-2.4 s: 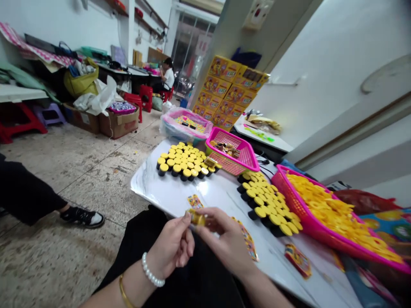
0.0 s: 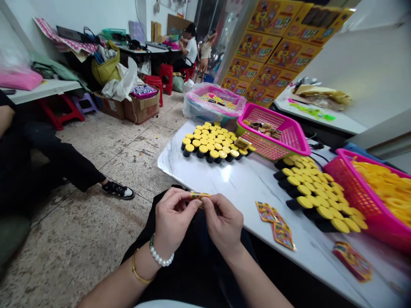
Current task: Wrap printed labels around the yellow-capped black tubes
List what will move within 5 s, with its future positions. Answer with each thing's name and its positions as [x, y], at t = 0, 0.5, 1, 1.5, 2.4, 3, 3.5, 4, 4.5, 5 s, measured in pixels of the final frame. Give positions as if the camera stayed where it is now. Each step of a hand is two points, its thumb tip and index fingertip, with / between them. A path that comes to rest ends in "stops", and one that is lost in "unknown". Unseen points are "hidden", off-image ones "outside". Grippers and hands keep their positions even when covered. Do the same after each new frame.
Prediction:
printed label sleeve: [199, 196] [192, 192] [191, 180] [194, 183] [212, 162] [247, 159] [255, 157] [241, 163] [244, 168] [243, 164]
yellow-capped black tube: [202, 151] [211, 156] [211, 179] [209, 183] [228, 164] [253, 161] [257, 159] [243, 164] [246, 170] [245, 166]
left hand: [198, 199]/[197, 198] [192, 187]/[189, 190] [188, 177]/[187, 178] [195, 177]/[190, 182] [211, 155]/[204, 165] [244, 157]/[229, 151] [264, 163]/[256, 159] [248, 157]/[242, 156] [248, 153]/[238, 172] [248, 156]/[237, 168]
right hand: [203, 199]/[201, 206] [210, 163]/[213, 156] [212, 177]/[211, 169] [208, 186]/[214, 179] [223, 169]/[231, 160] [256, 167]/[261, 158] [261, 168]/[262, 157] [244, 170]/[243, 166] [246, 173]/[243, 161] [241, 166]/[239, 158]

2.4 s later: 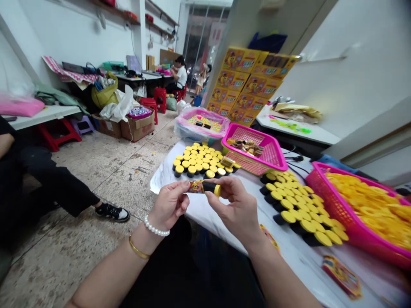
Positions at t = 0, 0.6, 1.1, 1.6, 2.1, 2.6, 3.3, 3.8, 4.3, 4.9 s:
labeled yellow-capped tube: [228, 162] [228, 162] [228, 162] [228, 162] [228, 162] [228, 162] [242, 137] hidden hidden hidden
printed label sleeve: [196, 187] [227, 182] [234, 180] [225, 184] [227, 188] [227, 185] hidden hidden hidden hidden
yellow-capped black tube: [211, 188] [232, 183] [236, 181] [227, 185] [229, 190] [229, 186] hidden hidden hidden hidden
left hand: [194, 182]/[191, 188] [224, 180]/[213, 173] [242, 185]/[237, 180] [230, 178]/[226, 177] [230, 175]/[224, 192] [230, 178]/[224, 188] [230, 197]/[224, 199] [212, 204]/[206, 210] [218, 230]/[213, 235] [228, 219]/[223, 225]
right hand: [207, 193]/[212, 184] [236, 190]/[239, 180] [241, 188]/[241, 179] [228, 190]/[228, 185] [230, 194]/[227, 182] [227, 186]/[224, 178] [241, 144]/[249, 132] [213, 179]/[211, 176] [233, 194]/[231, 197] [249, 218]/[249, 225]

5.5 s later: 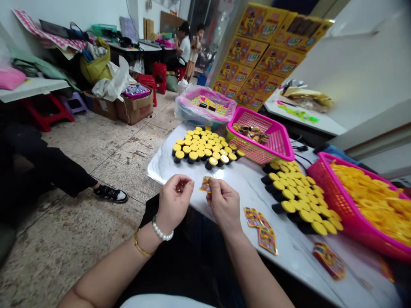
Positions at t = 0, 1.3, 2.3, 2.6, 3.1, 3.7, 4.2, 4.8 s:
printed label sleeve: [206, 184] [185, 181] [191, 185] [191, 185] [193, 191] [191, 198] [199, 196] [205, 197]
yellow-capped black tube: [211, 163] [213, 176] [204, 187] [203, 184] [205, 194] [201, 200] [202, 199] [209, 201]
left hand: [193, 181]/[193, 184] [186, 178]/[182, 180] [189, 179]/[187, 182] [192, 181]/[189, 185] [192, 184]/[188, 189] [201, 200]/[196, 194] [206, 192]/[205, 192] [214, 193]/[212, 195]
right hand: [210, 177]/[206, 193] [214, 173]/[211, 167] [205, 184]/[209, 184] [203, 186]/[208, 181] [204, 199]/[209, 189] [202, 209]/[206, 195] [208, 205]/[208, 195] [213, 204]/[211, 193]

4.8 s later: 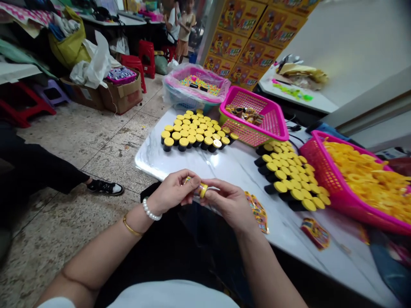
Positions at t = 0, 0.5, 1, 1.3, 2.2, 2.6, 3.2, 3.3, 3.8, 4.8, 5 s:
printed label sleeve: [195, 186] [195, 184] [252, 102] hidden hidden hidden hidden hidden hidden hidden hidden
yellow-capped black tube: [200, 189] [197, 187] [254, 102] hidden hidden hidden hidden hidden hidden hidden hidden
printed label sleeve: hidden hidden hidden [246, 197] [194, 180] [187, 183] [171, 181] [164, 184] [152, 169] [165, 167] [166, 169]
yellow-capped black tube: [168, 144] [168, 144] [168, 144] [168, 144] [168, 144] [168, 144] [168, 144] [168, 144] [167, 146] [178, 164] [178, 167]
left hand: [203, 180]/[202, 183] [198, 175]/[193, 190] [199, 180]/[195, 179] [190, 192]/[185, 196] [196, 178]/[194, 184] [170, 180]/[175, 186] [170, 186]/[172, 183] [165, 181]/[165, 180] [148, 168]/[149, 169] [163, 163]/[160, 167] [162, 163]/[161, 168]
right hand: [203, 192]/[201, 180] [202, 189]/[204, 187] [251, 114]/[255, 103] [243, 189]/[244, 191] [199, 175]/[198, 184] [190, 176]/[193, 195] [176, 184]/[176, 198] [172, 171]/[170, 181] [167, 150]/[167, 147] [175, 162]/[183, 161] [171, 167]/[180, 163]

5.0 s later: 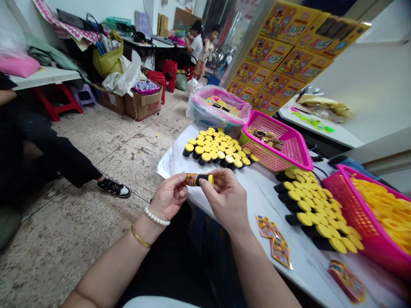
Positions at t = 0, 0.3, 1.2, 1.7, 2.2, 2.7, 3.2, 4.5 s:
printed label sleeve: [192, 180] [191, 181] [206, 202] [215, 200] [222, 202] [219, 209] [219, 205] [293, 177]
yellow-capped black tube: [204, 180] [203, 185] [209, 204] [217, 201] [224, 206] [220, 211] [220, 209] [292, 178]
left hand: [189, 174]/[186, 178] [189, 181]/[186, 171] [219, 212]/[219, 200] [225, 204]/[219, 201] [227, 194]/[219, 208] [221, 190]/[218, 211] [227, 197]/[220, 212] [300, 169]/[274, 169]
right hand: [199, 179]/[207, 177] [199, 190]/[207, 181] [216, 213]/[217, 204] [220, 210]/[222, 201] [226, 211]/[230, 206] [226, 210]/[227, 207] [223, 215]/[224, 208] [300, 182]/[298, 171]

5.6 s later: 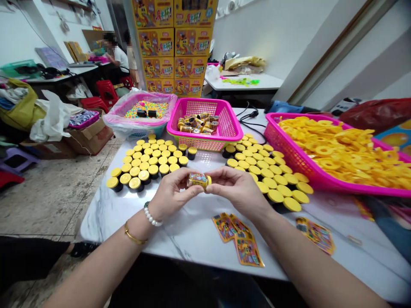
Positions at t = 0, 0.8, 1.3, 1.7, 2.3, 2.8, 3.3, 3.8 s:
printed label sleeve: [198, 180] [196, 179] [194, 191] [193, 191] [197, 186] [191, 193] [193, 164] hidden
yellow-capped black tube: [200, 181] [198, 180] [195, 192] [195, 193] [200, 187] [193, 194] [195, 163] hidden
left hand: [205, 186]/[203, 177] [200, 182]/[197, 173] [199, 174]/[191, 195] [197, 171]/[198, 188] [199, 182]/[197, 177] [199, 184]/[195, 186] [184, 167]/[190, 178] [207, 198]/[200, 201]
right hand: [204, 188]/[206, 177] [202, 186]/[203, 181] [194, 199]/[194, 188] [200, 195]/[203, 196] [208, 179]/[209, 176] [193, 200]/[192, 193] [192, 162]/[200, 157] [232, 235]/[228, 221]

